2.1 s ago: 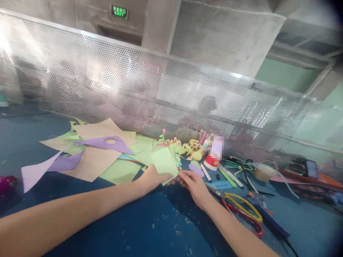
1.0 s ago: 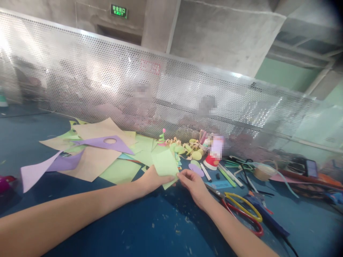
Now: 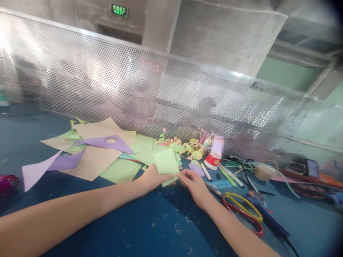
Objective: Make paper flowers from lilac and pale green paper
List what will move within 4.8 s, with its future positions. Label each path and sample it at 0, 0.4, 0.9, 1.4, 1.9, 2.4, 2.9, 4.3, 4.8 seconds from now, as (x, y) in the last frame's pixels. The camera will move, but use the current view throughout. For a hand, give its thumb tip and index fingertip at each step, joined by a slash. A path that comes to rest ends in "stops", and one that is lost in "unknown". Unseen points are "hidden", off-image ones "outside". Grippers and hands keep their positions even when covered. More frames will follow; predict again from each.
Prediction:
left hand: (174, 177)/(175, 175) (175, 178)/(174, 171) (178, 182)/(178, 174) (175, 182)/(175, 177) (176, 182)/(176, 179) (176, 182)/(177, 184) (177, 182)/(178, 180) (178, 180)/(177, 185) (177, 178)/(177, 187)

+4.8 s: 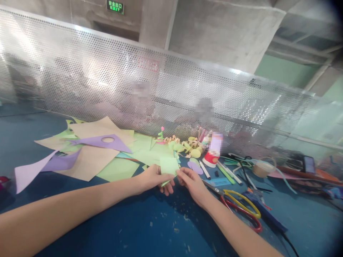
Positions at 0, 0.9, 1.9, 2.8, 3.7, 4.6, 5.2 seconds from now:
small pale green paper piece: (169, 168) (169, 169) (168, 167) (180, 165) (161, 185) stops
left hand: (174, 177)/(175, 186) (173, 175)/(175, 181) (174, 177)/(174, 173) (158, 142)/(168, 153) (170, 175)/(168, 180) (169, 173)/(169, 175) (168, 175)/(169, 176)
right hand: (177, 170)/(180, 178) (177, 171)/(179, 177) (176, 172)/(174, 176) stops

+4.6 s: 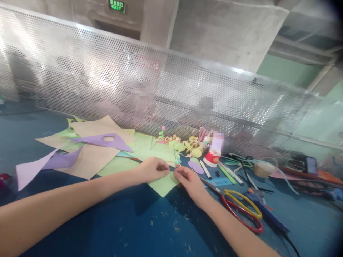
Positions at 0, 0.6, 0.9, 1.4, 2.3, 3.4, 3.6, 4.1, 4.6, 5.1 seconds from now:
small pale green paper piece: (163, 185) (162, 185) (162, 186) (161, 187) (160, 190) (159, 189) (159, 190) (159, 191) (159, 189) (159, 187)
left hand: (169, 172)/(170, 174) (169, 174)/(169, 175) (170, 174)/(170, 174) (168, 174)/(168, 175) (169, 177)/(169, 177) (169, 177)/(167, 179) (168, 178)/(166, 179) stops

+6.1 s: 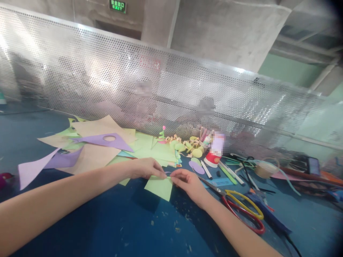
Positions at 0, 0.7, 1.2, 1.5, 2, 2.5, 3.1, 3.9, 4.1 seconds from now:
right hand: (172, 179)/(171, 177) (171, 179)/(170, 177) (173, 175)/(170, 178) (171, 181)/(170, 179) (171, 178)/(169, 179) (171, 181)/(169, 179) (171, 180)/(170, 179) (181, 168)/(177, 176) (172, 178)/(172, 179)

